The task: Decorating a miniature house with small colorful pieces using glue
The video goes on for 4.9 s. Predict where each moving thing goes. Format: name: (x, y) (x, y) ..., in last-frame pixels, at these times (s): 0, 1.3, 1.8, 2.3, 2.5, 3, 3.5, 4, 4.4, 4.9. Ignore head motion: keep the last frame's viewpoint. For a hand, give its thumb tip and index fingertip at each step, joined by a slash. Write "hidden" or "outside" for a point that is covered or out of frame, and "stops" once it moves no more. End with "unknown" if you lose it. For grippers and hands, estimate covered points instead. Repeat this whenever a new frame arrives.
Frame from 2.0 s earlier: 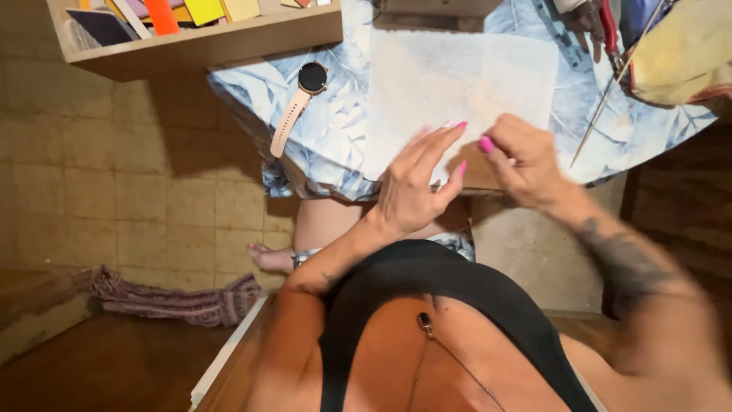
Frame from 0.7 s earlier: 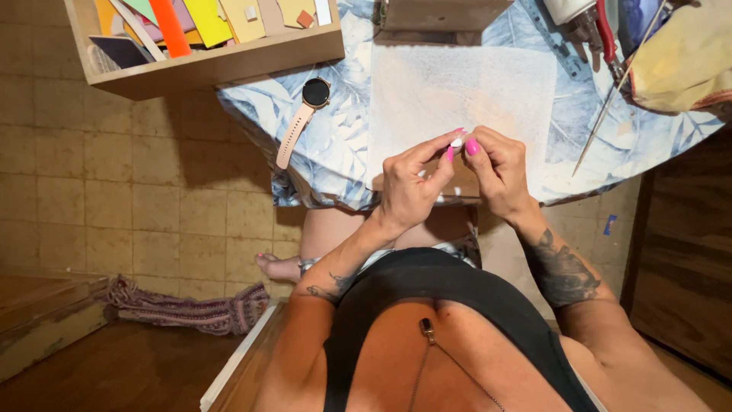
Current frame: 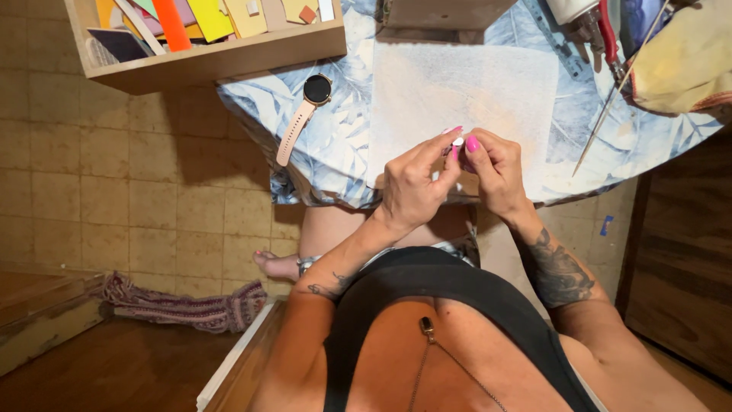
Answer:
white glue bottle with brown nozzle: (573, 10) outside outside (682, 57) (683, 60) (687, 93) (684, 105) (680, 124) outside outside
small white mosaic piece: (457, 141) (472, 96) (493, 79) (507, 106) (508, 107) (513, 107) (513, 108) (512, 106) (510, 107) (483, 75)
left hand: (452, 153)/(460, 134) (473, 104)/(467, 93) (499, 83)/(486, 76) (495, 94)/(497, 99) (497, 96)/(498, 99) (501, 95)/(502, 101) (505, 99)/(502, 104) (511, 102)/(499, 105) (508, 120)/(503, 107) (480, 70)/(471, 96)
right hand: (469, 137)/(462, 168) outside outside (688, 84)/outside (689, 93)/outside (672, 126)/outside (673, 132)/outside (653, 153)/(720, 69) outside outside

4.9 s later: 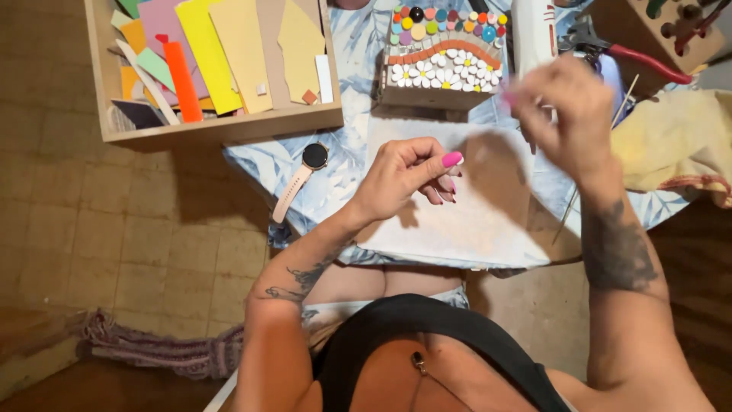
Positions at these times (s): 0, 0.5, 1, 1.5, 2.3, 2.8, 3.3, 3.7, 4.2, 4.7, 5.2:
small white mosaic piece: (460, 162) (467, 121) (450, 49) (440, 50) (454, 45) (450, 35) (437, 45) stops
left hand: (457, 160)/(450, 177) (458, 121)/(455, 143) (444, 132)/(440, 127) (434, 130)/(428, 132) (438, 129)/(425, 133) (435, 129)/(422, 137) (432, 130)/(415, 137) stops
right hand: (511, 90)/(508, 91) (470, 120)/(471, 121) (456, 49)/(456, 45) (443, 48)/(446, 50) (458, 43)/(456, 47) (457, 34)/(455, 30) (444, 47)/(441, 40) stops

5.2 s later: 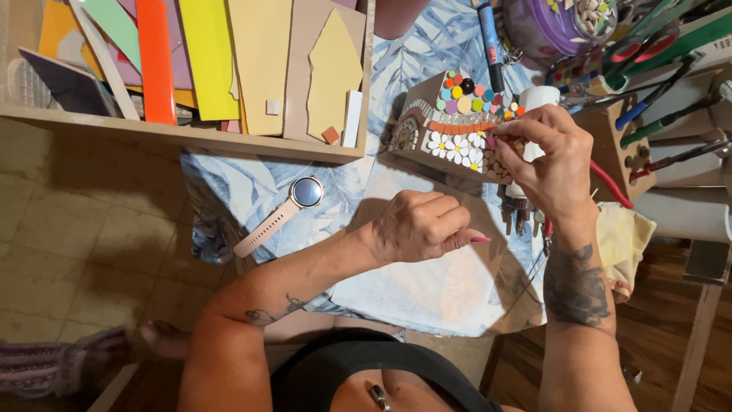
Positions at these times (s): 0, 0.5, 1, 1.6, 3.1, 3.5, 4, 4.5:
small white mosaic piece: hidden hidden hidden hidden (467, 202) (465, 202) (465, 204) (490, 219)
left hand: (481, 236)/(451, 229) (482, 235)/(451, 227) (481, 233)/(452, 226) (484, 234)/(448, 225) (464, 202)/(481, 199) (463, 202)/(480, 200) (463, 204)/(477, 202) (486, 220)/(492, 213)
right hand: (496, 139)/(496, 131) (499, 135)/(500, 129) (507, 123)/(507, 118) (497, 133)/(502, 130) (500, 157)/(502, 156) (494, 155)/(494, 153) (499, 147)/(500, 144) (526, 223)/(508, 220)

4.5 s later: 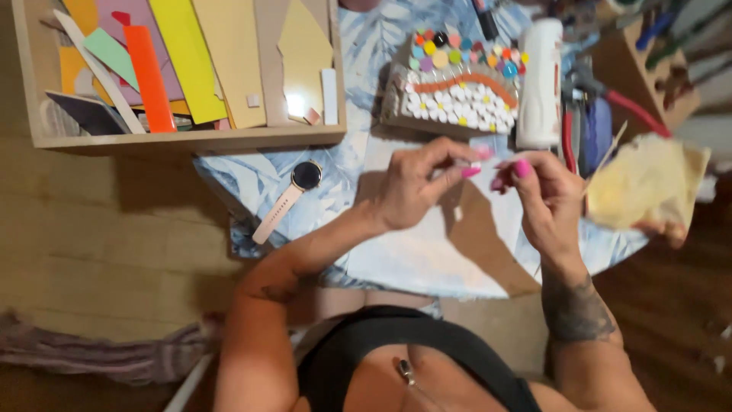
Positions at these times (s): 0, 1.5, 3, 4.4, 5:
small white mosaic piece: (475, 166) (481, 255) hidden (451, 266) (453, 264)
left hand: (471, 168)/(476, 160) (472, 260)/(485, 246) (435, 277)/(439, 248) (448, 280)/(467, 255) (450, 272)/(461, 254)
right hand: (516, 164)/(499, 165) (477, 253)/(480, 246) (462, 243)/(472, 246) (455, 260)/(448, 280) (459, 262)/(447, 276)

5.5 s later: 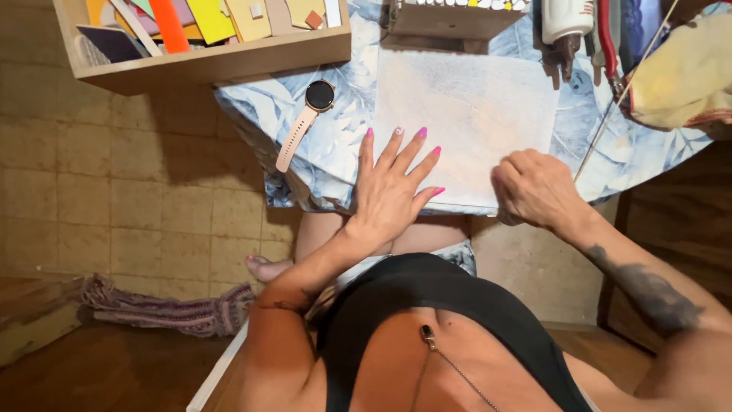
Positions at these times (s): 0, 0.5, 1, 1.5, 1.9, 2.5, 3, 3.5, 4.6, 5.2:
left hand: (442, 185)/(438, 152) (439, 188)/(437, 151) (441, 190)/(439, 153) (439, 185)/(440, 153) (458, 167)/(468, 142) (459, 163)/(464, 145) (425, 173)/(427, 147) (432, 175)/(427, 148) (451, 167)/(450, 141) (445, 191)/(439, 154)
right hand: (500, 179)/(507, 177) (438, 124)/(452, 122) (426, 66)/(437, 68) (492, 161)/(498, 158) (471, 144)/(470, 167) (470, 143)/(465, 166) (438, 146)/(448, 148) (537, 168)/(531, 164) (472, 146)/(481, 159) (421, 86)/(432, 93)

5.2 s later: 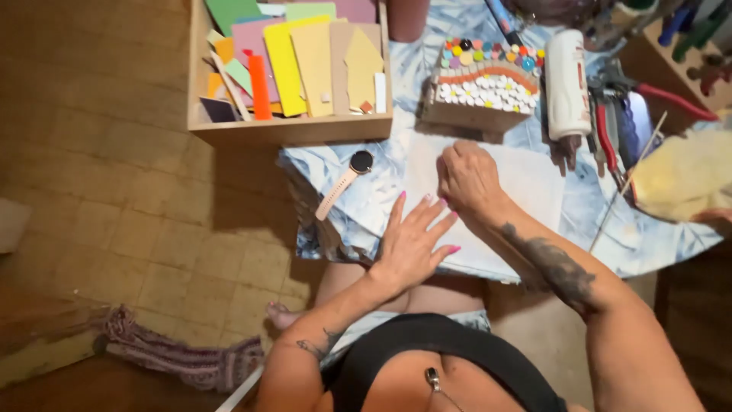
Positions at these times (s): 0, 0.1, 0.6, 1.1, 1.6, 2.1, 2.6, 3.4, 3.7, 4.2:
left hand: (459, 249)/(456, 217) (459, 248)/(455, 215) (459, 250)/(455, 213) (457, 239)/(452, 208) (461, 190)/(469, 169) (466, 191)/(470, 176) (448, 226)/(450, 206) (458, 216)/(461, 185) (462, 195)/(469, 172) (465, 189)/(468, 175)
right hand: (444, 161)/(453, 168) (445, 189)/(452, 189) (447, 178)/(456, 176) (530, 204)/(532, 202) (474, 177)/(479, 202) (473, 176)/(473, 202) (515, 222)/(522, 223) (505, 193)/(512, 187) (475, 172)/(476, 189) (473, 173)/(471, 196)

